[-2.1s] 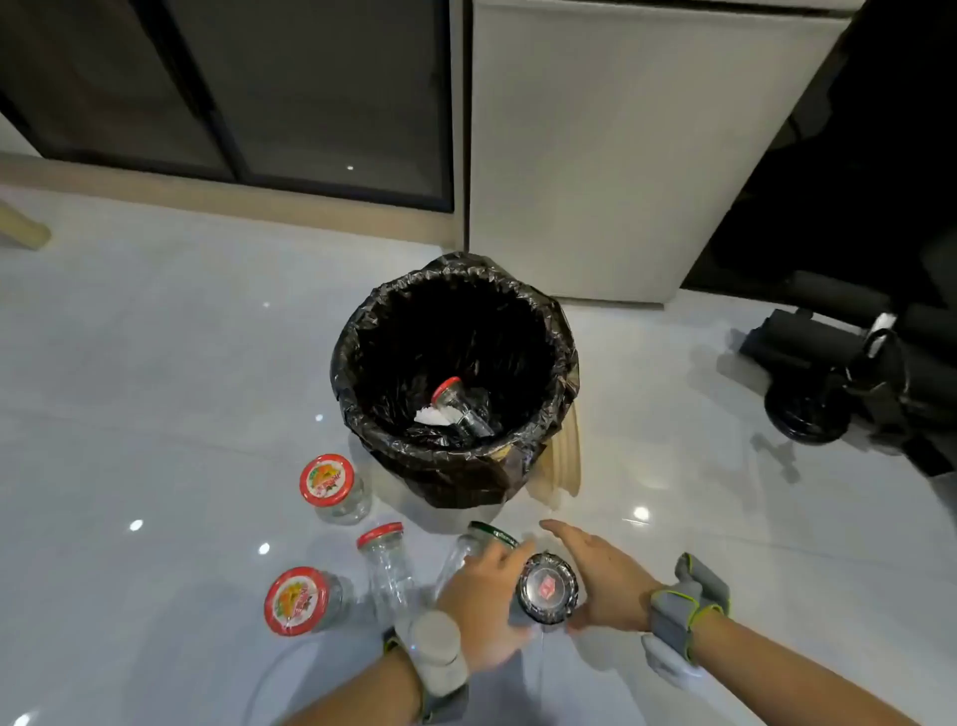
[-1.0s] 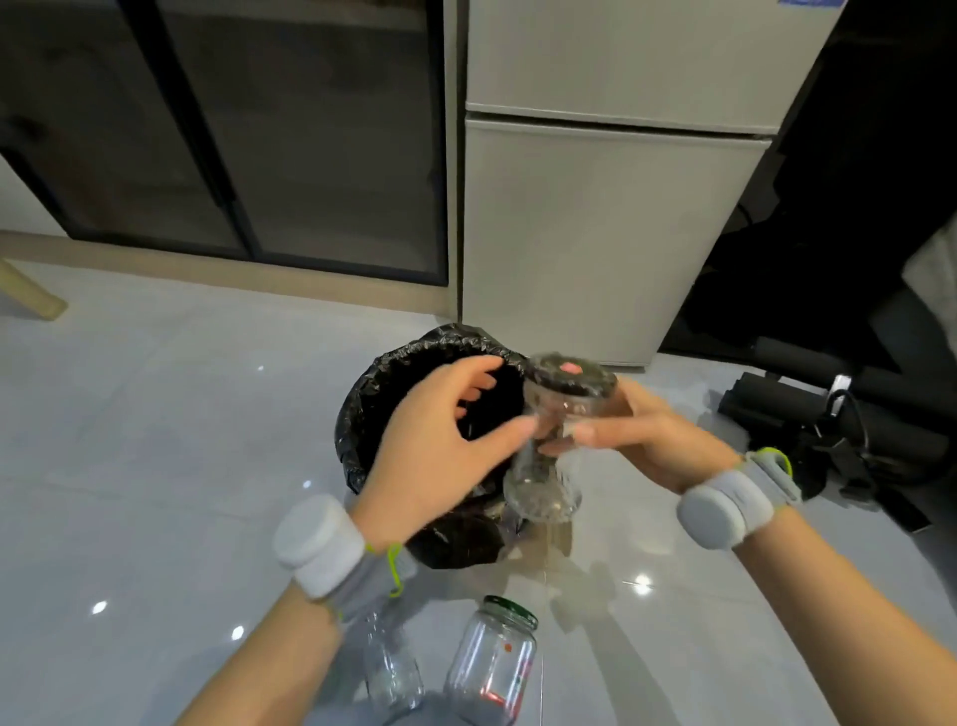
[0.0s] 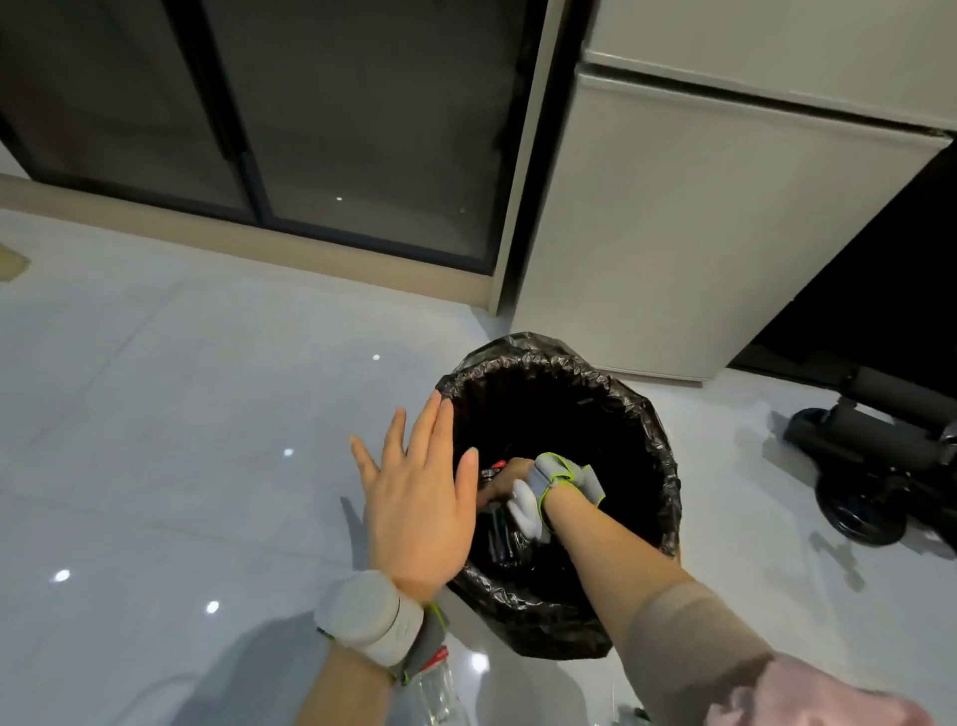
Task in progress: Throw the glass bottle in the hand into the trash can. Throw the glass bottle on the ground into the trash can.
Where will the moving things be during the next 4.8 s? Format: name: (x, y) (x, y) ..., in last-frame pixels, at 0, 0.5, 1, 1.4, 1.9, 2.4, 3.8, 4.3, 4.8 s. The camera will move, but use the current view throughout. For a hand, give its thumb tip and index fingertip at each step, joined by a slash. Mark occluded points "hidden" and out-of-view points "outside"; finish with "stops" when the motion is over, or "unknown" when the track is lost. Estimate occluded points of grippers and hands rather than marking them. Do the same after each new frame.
glass bottle with black lid: (505, 533) (511, 535) (517, 538) (522, 545) (522, 545) (522, 545) hidden hidden hidden
wide glass jar with green lid: outside outside outside outside outside outside (567, 492) (521, 503) (523, 509)
left hand: (472, 446)/(449, 395) (480, 447)/(454, 395) (485, 443)/(456, 391) (489, 447)/(453, 400) (500, 485)/(466, 446) (487, 489)/(457, 447) (490, 454)/(472, 418) (491, 448)/(476, 416) (495, 448)/(478, 420)

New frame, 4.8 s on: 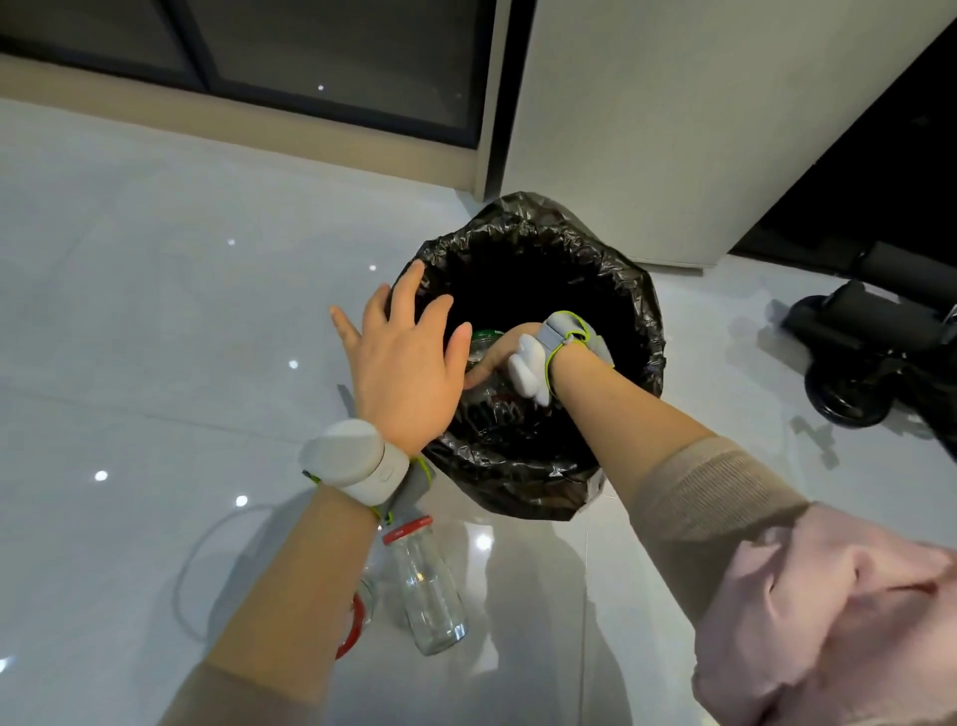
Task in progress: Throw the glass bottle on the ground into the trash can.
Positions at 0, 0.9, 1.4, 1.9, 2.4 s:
ribbed glass bottle with red lid: (425, 585) (425, 585) (419, 576) (417, 559) (446, 599)
left hand: (463, 322)/(447, 297) (426, 372)/(420, 355) (380, 381)/(377, 352) (387, 387)/(382, 351) (388, 348)/(383, 316)
right hand: (472, 384)/(506, 407) (436, 552)/(438, 547) (401, 667)/(424, 591) (414, 615)/(418, 532) (442, 663)/(448, 525)

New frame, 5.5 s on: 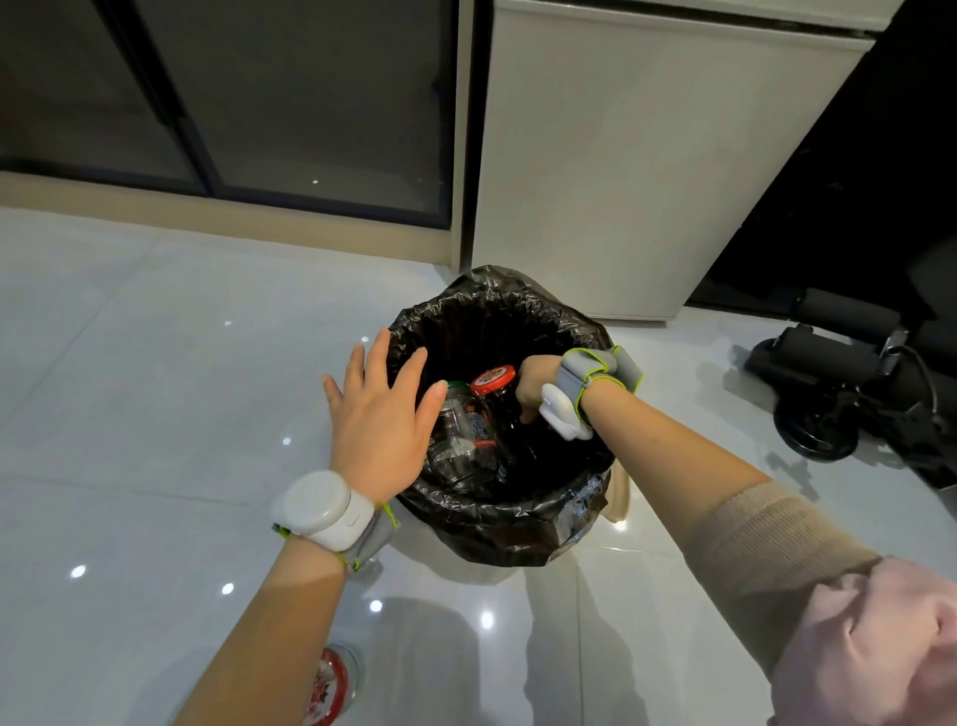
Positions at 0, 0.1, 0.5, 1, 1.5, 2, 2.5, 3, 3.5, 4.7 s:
glass jar with red printed lid: (332, 683) (332, 683) (332, 683) (332, 683) (332, 683) (327, 683) (298, 581) (450, 372) (490, 434) (498, 466)
left hand: (438, 382)/(420, 345) (440, 384)/(422, 346) (429, 385)/(412, 350) (266, 483)/(266, 449) (265, 527)/(275, 485) outside/(331, 657) (290, 674)/(318, 533) (474, 344)/(429, 256) (501, 458)/(471, 404) (516, 475)/(484, 449)

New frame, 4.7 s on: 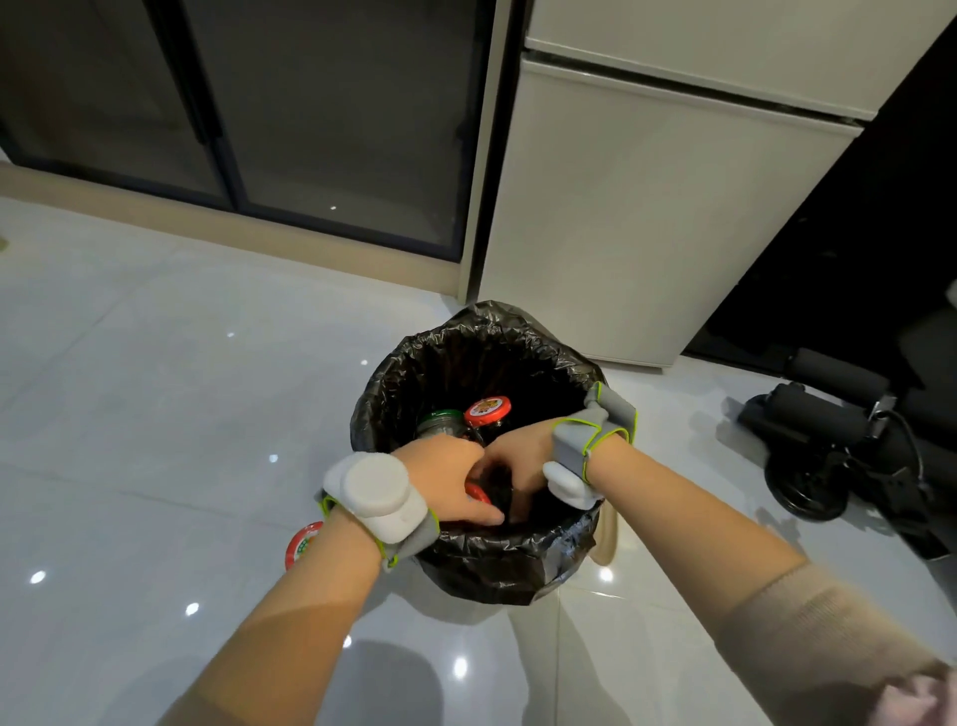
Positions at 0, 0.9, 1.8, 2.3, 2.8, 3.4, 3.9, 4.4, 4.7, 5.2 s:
glass jar with red printed lid: (308, 549) (308, 549) (292, 555) (392, 390) (524, 402) (490, 432) (479, 448) (483, 457) stops
left hand: (505, 504)/(475, 475) (190, 444)/(192, 450) (200, 465)/(207, 452) (328, 399)/(337, 373) (445, 403)/(434, 351) (453, 414)/(434, 364) (462, 416)/(438, 363) (471, 428)/(441, 365) (475, 432)/(442, 373) (458, 419)/(438, 374)
right hand: (508, 517)/(471, 483) (261, 608)/(243, 583) (248, 592)/(282, 534) (331, 442)/(372, 361) (487, 426)/(510, 366) (490, 471)/(483, 428) (484, 484)/(476, 442) (510, 420)/(489, 388) (622, 365)/(599, 367) (605, 515)/(592, 497)

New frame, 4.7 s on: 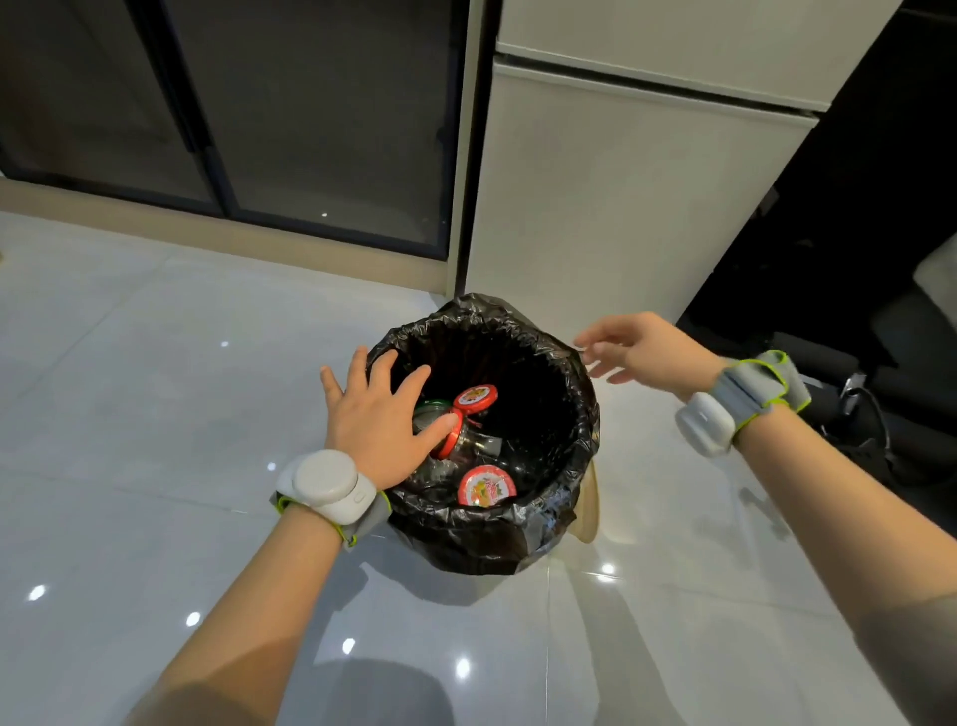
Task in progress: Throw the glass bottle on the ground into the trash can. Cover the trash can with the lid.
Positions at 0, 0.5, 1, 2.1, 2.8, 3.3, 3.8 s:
round beige trash can lid: (586, 506) (586, 506) (585, 496) (505, 320) (482, 396) stops
left hand: (457, 412)/(426, 360) (441, 402)/(422, 361) (442, 408)/(422, 369) (364, 310)/(357, 289) (380, 340)/(366, 333) (385, 362)/(372, 342) (391, 364)/(372, 342)
right hand: (596, 346)/(575, 350) (586, 491)/(574, 476) (580, 465)/(599, 491) (617, 324)/(594, 321) (585, 380)/(573, 358) (578, 377)/(567, 361) (576, 378)/(562, 366)

